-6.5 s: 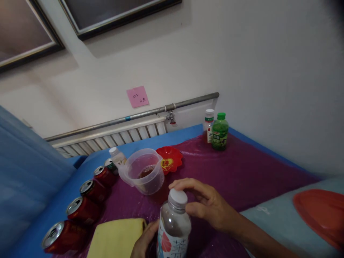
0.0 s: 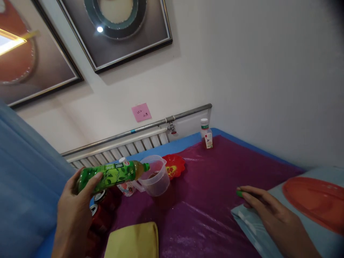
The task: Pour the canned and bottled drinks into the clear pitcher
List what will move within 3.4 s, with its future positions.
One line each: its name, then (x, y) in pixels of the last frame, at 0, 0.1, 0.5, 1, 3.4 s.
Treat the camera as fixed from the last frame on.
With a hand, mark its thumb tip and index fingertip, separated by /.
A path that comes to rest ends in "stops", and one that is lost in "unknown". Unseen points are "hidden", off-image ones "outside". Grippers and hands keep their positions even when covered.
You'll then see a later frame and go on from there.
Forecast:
green tea bottle: hidden hidden (120, 167) (119, 167) (180, 255)
green bottle cap: (239, 193) (240, 194) (240, 196) (239, 196) (180, 213)
right hand: (243, 193)/(239, 190) (243, 193)/(239, 191) (244, 195)/(239, 193) (243, 195)/(237, 193) (185, 216)/(182, 211)

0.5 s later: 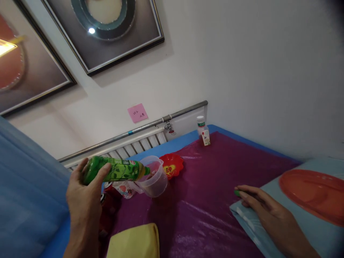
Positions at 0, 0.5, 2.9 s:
green tea bottle: (115, 171) (114, 171) (179, 255)
green bottle cap: (237, 192) (236, 193) (176, 214)
left hand: (108, 161)/(87, 157) (106, 161)/(86, 157) outside/(173, 243)
right hand: (240, 191)/(236, 189) (240, 191)/(234, 189) (181, 217)/(178, 212)

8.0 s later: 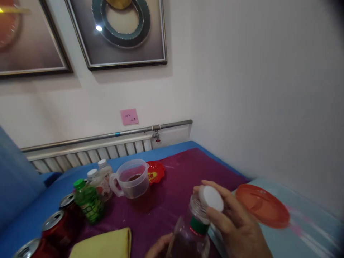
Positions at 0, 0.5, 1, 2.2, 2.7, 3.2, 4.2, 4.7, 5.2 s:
clear bottle with green neck band: hidden hidden hidden (105, 216) (129, 235) (155, 255) (146, 253) (103, 204) (101, 208)
wide white bottle cap: (212, 199) (206, 195) (205, 196) (208, 197) (175, 197) (175, 208) (153, 218) (100, 179) (90, 189)
right hand: (204, 201)/(202, 181) (200, 200)/(198, 186) (199, 200)/(196, 189) (201, 201)/(199, 195) (171, 210)/(167, 195) (172, 222)/(166, 207) (172, 244)/(168, 202) (171, 241)/(164, 220) (166, 248)/(160, 232)

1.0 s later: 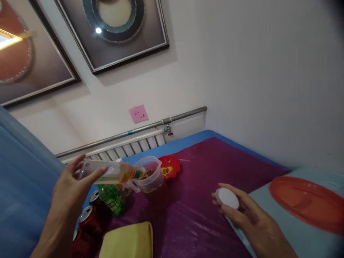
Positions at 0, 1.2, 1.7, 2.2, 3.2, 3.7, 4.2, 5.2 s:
clear bottle with green neck band: hidden (125, 213) (149, 231) (177, 253) (168, 250) (124, 200) (123, 205) (123, 205)
wide white bottle cap: (227, 199) (232, 196) (189, 201) (189, 214) (169, 218) (118, 178) (109, 187) (109, 187)
right hand: (221, 200)/(218, 187) (225, 199)/(222, 191) (188, 211)/(183, 193) (190, 224)/(183, 206) (192, 248)/(184, 200) (192, 243)/(183, 218) (187, 248)/(180, 230) outside

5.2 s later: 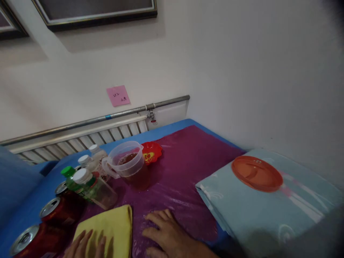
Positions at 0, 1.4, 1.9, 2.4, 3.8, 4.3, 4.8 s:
orange pitcher lid: (257, 173) (223, 181) (184, 200) (128, 145) (127, 152) stops
right hand: (145, 257)/(142, 237) (251, 192)/(244, 198) (201, 203)/(194, 209) (199, 179)/(192, 179) unknown

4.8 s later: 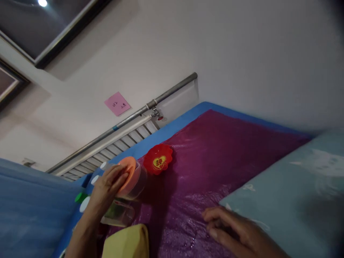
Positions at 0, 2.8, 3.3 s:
red scalloped dish: (159, 159) (171, 141) (171, 167)
left hand: (126, 173)/(127, 167) (203, 242)/(204, 236) (196, 245)/(198, 236)
right hand: (207, 225)/(202, 224) (189, 151)/(184, 147) (187, 175)/(186, 173)

